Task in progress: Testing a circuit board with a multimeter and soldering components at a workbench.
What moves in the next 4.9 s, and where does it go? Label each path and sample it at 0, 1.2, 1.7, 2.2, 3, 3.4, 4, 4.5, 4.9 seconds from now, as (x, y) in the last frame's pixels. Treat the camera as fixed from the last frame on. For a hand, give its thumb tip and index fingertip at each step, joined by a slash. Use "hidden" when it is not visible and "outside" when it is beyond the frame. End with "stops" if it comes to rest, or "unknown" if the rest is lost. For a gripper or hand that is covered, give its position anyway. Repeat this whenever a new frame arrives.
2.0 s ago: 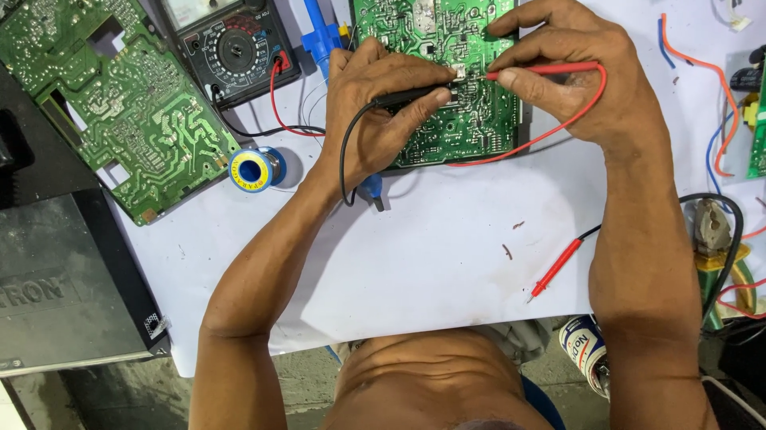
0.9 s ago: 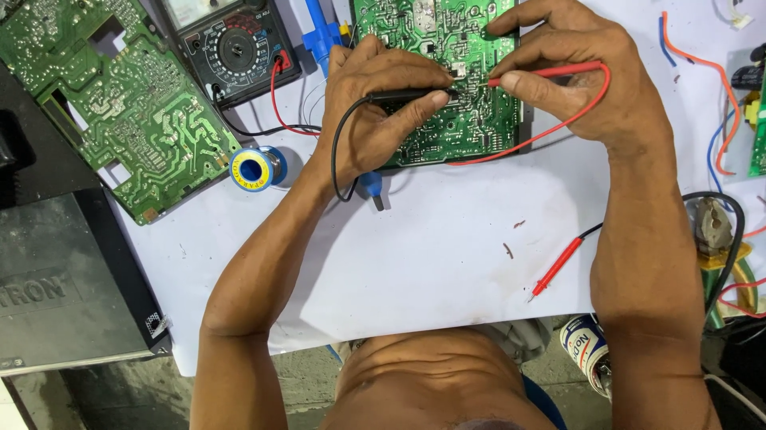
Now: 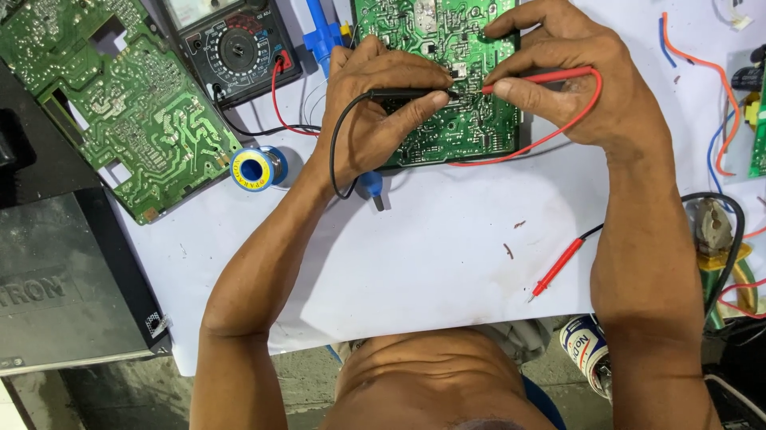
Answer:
black multimeter probe: (405, 93) (406, 99) (422, 113) (418, 112) (420, 111) (422, 109) (420, 103) (417, 101) (407, 107)
red multimeter probe: (535, 79) (553, 75) (550, 82) (552, 80) (554, 76) (555, 71) (555, 66) (551, 65) (551, 88)
left hand: (449, 96)/(450, 87) (452, 104)/(458, 92) (463, 116)/(472, 92) (461, 117)/(468, 97) (460, 115)/(469, 91) (462, 112)/(470, 86) (462, 103)/(466, 76) (459, 102)/(462, 81) (451, 116)/(456, 104)
right hand: (496, 86)/(490, 80) (509, 83)/(502, 77) (507, 92)/(502, 87) (509, 88)/(503, 86) (514, 82)/(507, 81) (513, 76)/(506, 74) (513, 70)/(507, 70) (510, 67)/(507, 63) (508, 98)/(502, 96)

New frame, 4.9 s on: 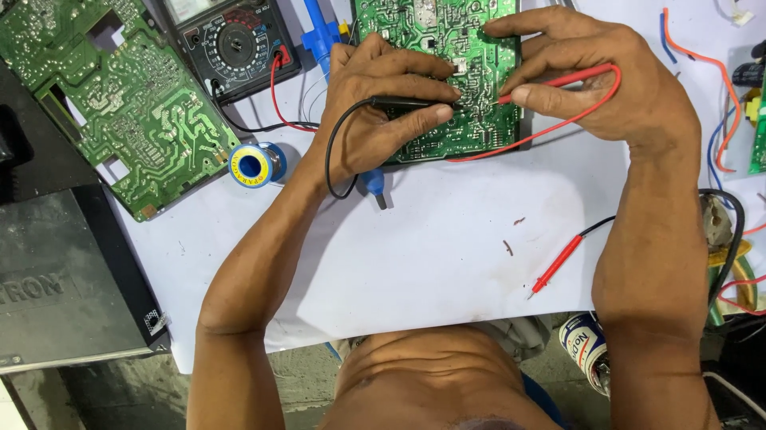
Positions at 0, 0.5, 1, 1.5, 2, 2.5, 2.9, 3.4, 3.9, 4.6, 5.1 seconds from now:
red multimeter probe: (553, 84) (547, 89) (543, 90) (550, 80) (546, 82) (543, 85) (554, 75) (552, 75) (553, 78) (538, 85) (535, 86)
left hand: (453, 111)/(458, 100) (459, 120)/(465, 102) (458, 120)/(467, 106) (461, 113)/(468, 94) (459, 114)/(468, 98) (460, 114)/(467, 96) (462, 114)/(470, 93) (462, 110)/(471, 88) (461, 114)/(467, 99) (454, 106)/(457, 102) (446, 104)/(452, 100)

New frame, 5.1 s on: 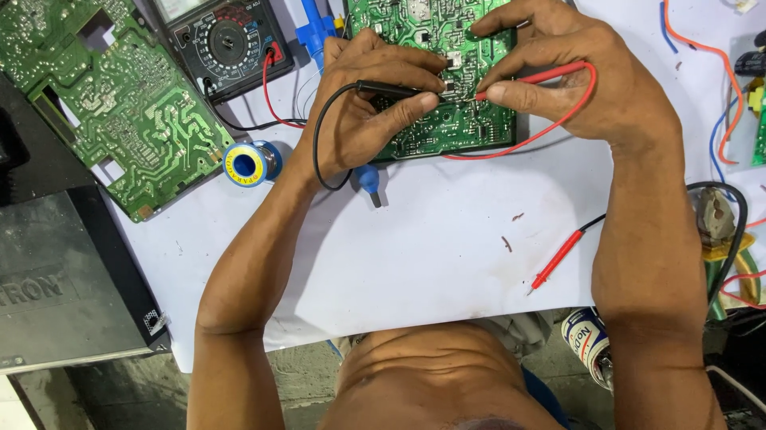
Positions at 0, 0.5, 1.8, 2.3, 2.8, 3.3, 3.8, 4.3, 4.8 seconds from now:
red multimeter probe: (529, 80) (529, 78) (522, 80) (529, 74) (532, 72) (532, 70) stops
left hand: (438, 100)/(444, 96) (435, 99)/(442, 95) (437, 98)/(444, 94) (438, 94)/(444, 87) (442, 93)/(449, 82) (439, 93)/(448, 80) (442, 92)/(449, 80) (445, 91)/(449, 77) (430, 86)/(438, 77)
right hand: (490, 93)/(482, 87) (488, 92)/(479, 83) (482, 93)/(474, 83) (488, 87)/(482, 81) (489, 80)/(484, 78) (490, 79)/(484, 75) (492, 74)/(484, 71) (490, 69)/(483, 66) (485, 61)/(482, 56)

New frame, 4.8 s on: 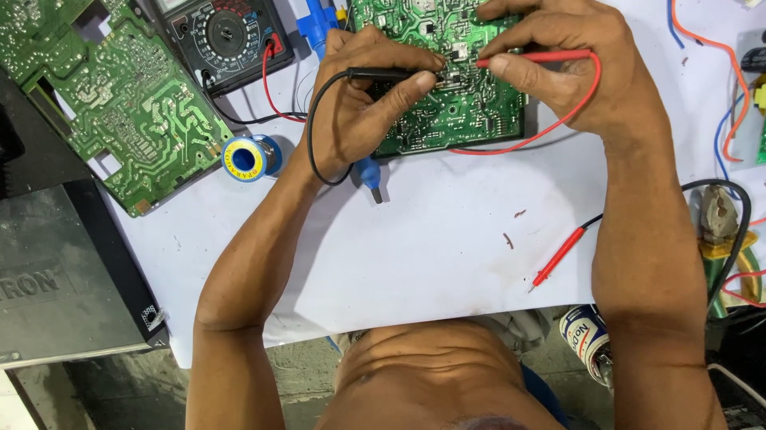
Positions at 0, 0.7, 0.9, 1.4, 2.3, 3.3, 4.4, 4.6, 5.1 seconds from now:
black multimeter probe: (385, 74) (383, 72) (379, 70) (379, 71) (379, 70) (378, 69) (363, 125) stops
red multimeter probe: (534, 57) (520, 82) (518, 80) (505, 85) (500, 94) (496, 107) (483, 101) stops
left hand: (432, 79)/(441, 69) (427, 83)/(428, 81) (422, 84)/(424, 78) (423, 84)/(427, 83) (425, 86)/(426, 87) (423, 91)/(415, 98) (402, 111)/(404, 103) stops
right hand: (488, 54)/(485, 48) (476, 85)/(472, 81) (475, 87)/(469, 81) (461, 95)/(458, 83) (457, 108)/(456, 99) (455, 125)/(453, 118) (436, 94)/(443, 91) (438, 96)/(444, 95) (443, 93)/(447, 94)

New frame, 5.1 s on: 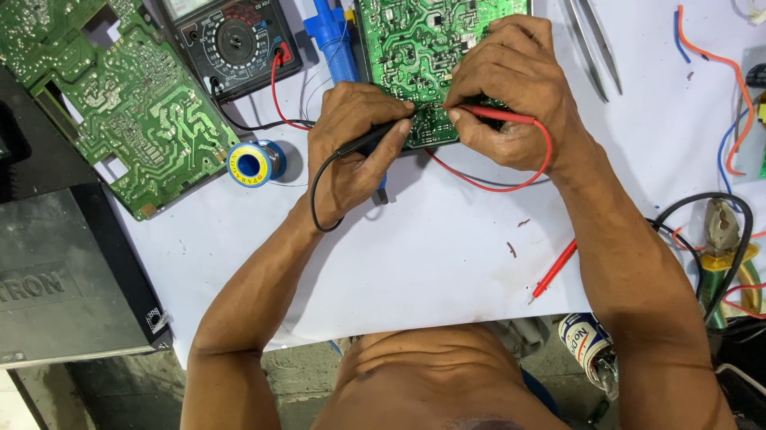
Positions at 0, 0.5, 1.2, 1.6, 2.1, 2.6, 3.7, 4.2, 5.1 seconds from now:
red multimeter probe: (492, 113) (494, 110) (497, 107) (489, 109) (481, 109) (482, 110) (474, 99) (469, 107) (475, 97)
left hand: (405, 123)/(411, 116) (403, 124)/(408, 117) (409, 121)/(414, 108) (408, 120)/(412, 110) (407, 116)/(408, 107) (409, 114)/(409, 108) (399, 109)/(400, 98) (394, 110)/(396, 102) (404, 106)/(404, 91)
right hand: (448, 105)/(452, 105) (447, 103)/(456, 106) (450, 97)/(460, 99) (444, 97)/(449, 99) (441, 94)/(444, 88) (440, 93)/(442, 88) (432, 94)/(432, 78) (428, 97)/(427, 82) (435, 87)/(432, 76)

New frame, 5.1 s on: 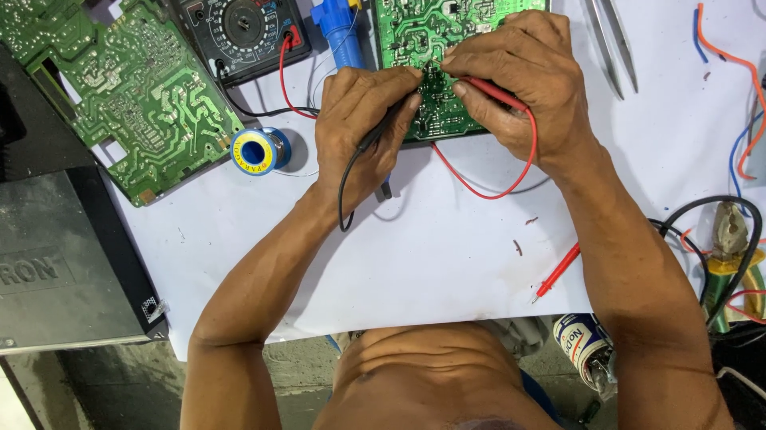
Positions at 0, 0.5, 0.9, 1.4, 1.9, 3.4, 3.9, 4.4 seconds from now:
black multimeter probe: (381, 125) (372, 131) (366, 132) stops
red multimeter probe: (491, 90) (485, 92) (490, 96) (491, 110) (492, 109) (498, 109) (494, 110) (501, 110)
left hand: (417, 96)/(418, 80) (402, 100)/(405, 97) (399, 103)/(401, 101) (411, 113)/(416, 112) (411, 114)/(416, 113) (412, 120)/(417, 119) stops
right hand: (449, 77)/(447, 66) (452, 82)/(453, 70) (455, 84)/(458, 75) (459, 96)/(455, 94) (457, 97)/(458, 96) (463, 102)/(461, 101) (456, 105)/(454, 105) (466, 107)/(465, 107)

